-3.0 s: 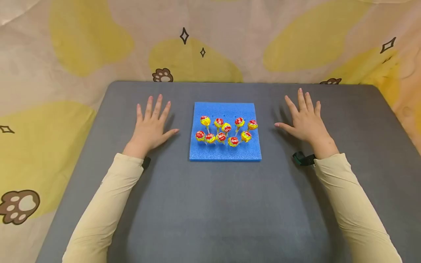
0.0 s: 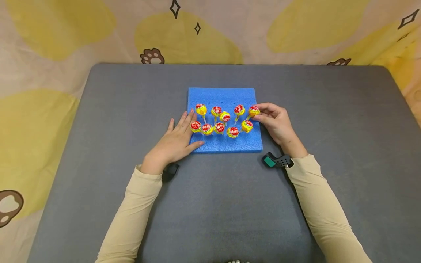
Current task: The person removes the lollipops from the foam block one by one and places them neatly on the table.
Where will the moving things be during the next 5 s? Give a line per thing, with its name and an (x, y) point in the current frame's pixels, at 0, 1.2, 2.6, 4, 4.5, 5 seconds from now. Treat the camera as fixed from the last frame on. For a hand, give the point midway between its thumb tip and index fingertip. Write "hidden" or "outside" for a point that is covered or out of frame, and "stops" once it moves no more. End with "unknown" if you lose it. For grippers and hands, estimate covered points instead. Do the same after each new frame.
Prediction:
yellow and red wrapped lollipop: (254, 112) (268, 100) (261, 104) hidden (262, 104) (262, 104)
right hand: (253, 111) (269, 100) (262, 104) (242, 109) stops

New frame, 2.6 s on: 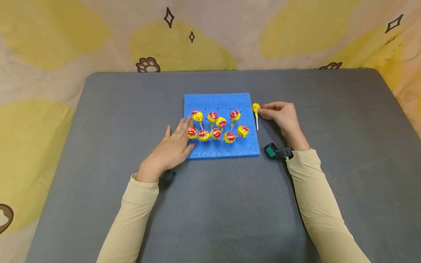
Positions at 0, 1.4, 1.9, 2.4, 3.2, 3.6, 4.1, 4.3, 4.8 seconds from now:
yellow and red wrapped lollipop: (235, 116) (235, 116) (235, 116) (236, 115) (242, 110) (243, 110) (251, 105) (254, 104) (261, 101)
right hand: (258, 109) (238, 113) (234, 115) (236, 115) (242, 110) (243, 108) (251, 104) (254, 102) (261, 99)

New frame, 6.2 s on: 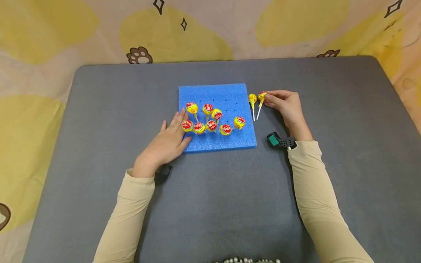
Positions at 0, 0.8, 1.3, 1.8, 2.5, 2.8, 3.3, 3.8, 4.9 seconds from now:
right hand: (261, 94) (262, 96) (264, 96) (265, 93) (263, 95) (248, 110) (236, 121) (238, 118) (242, 115)

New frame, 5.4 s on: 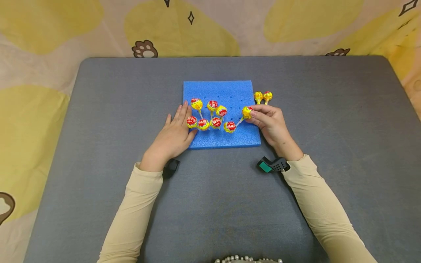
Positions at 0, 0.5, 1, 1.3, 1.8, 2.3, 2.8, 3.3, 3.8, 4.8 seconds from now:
yellow and red wrapped lollipop: (247, 113) (249, 111) (252, 109) (266, 100) (283, 95) (283, 98) (279, 99) stops
right hand: (248, 110) (250, 107) (254, 105) (267, 98) (284, 93) (285, 97) (281, 96) (276, 99) (277, 101) (278, 98)

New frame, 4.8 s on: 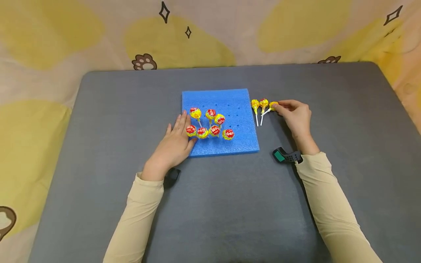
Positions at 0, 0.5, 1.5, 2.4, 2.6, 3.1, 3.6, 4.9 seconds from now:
right hand: (274, 104) (273, 105) (272, 107) (273, 106) (274, 106) (273, 107) (277, 103) (228, 135)

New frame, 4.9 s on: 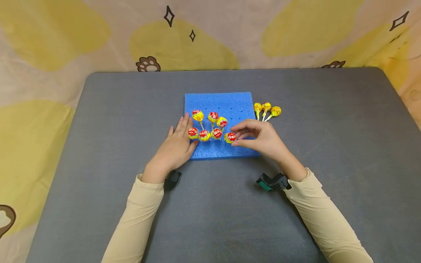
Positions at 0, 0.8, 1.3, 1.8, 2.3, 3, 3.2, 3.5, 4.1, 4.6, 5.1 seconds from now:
yellow and red wrapped lollipop: (230, 137) (232, 133) (237, 128) (246, 122) (269, 111) (288, 107) (290, 110) (289, 114) (286, 115) stops
right hand: (231, 138) (230, 135) (235, 130) (243, 122) (267, 109) (287, 105) (288, 108) (288, 111) (286, 113) (291, 110) (276, 106)

